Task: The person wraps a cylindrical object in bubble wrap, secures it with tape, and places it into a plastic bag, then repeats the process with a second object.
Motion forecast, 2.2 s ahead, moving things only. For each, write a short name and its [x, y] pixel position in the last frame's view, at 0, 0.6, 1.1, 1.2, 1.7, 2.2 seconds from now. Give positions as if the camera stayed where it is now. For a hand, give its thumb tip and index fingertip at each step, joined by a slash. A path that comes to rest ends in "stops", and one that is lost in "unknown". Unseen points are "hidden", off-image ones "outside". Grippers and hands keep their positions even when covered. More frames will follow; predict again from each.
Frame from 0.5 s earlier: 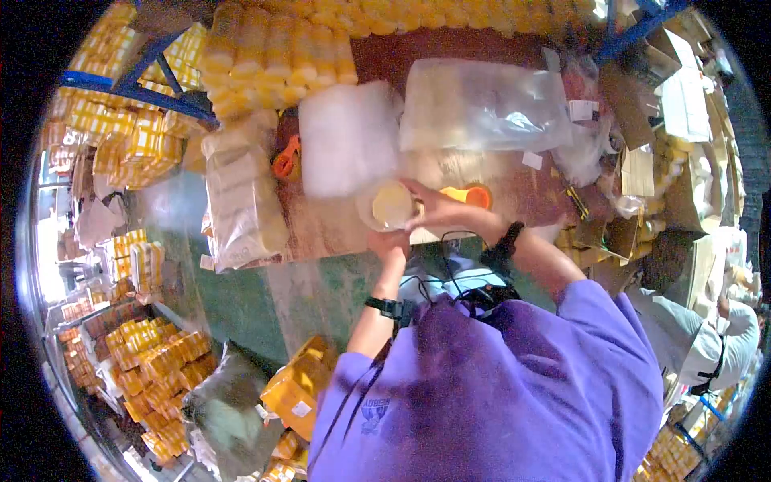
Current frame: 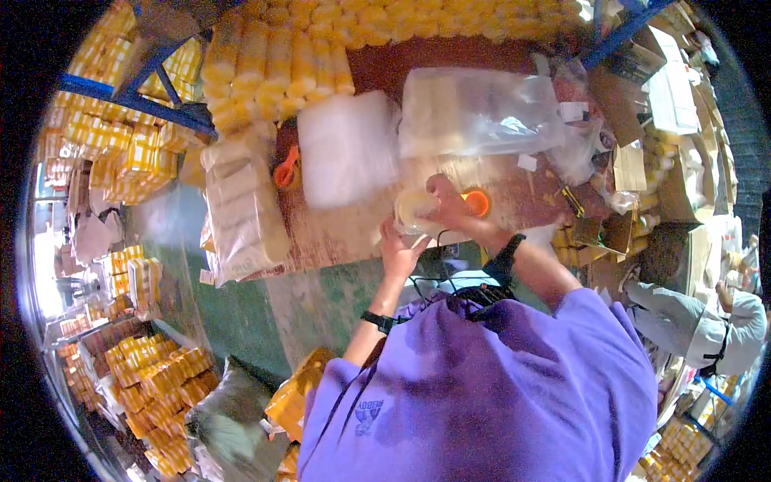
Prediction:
left hand: [428, 236]/[393, 214] [420, 231]/[395, 215] [424, 236]/[400, 209] [422, 235]/[401, 209] [415, 228]/[414, 210] [421, 224]/[418, 213]
right hand: [418, 218]/[422, 188] [429, 214]/[424, 197] [417, 216]/[418, 204] [419, 216]/[423, 207] stops

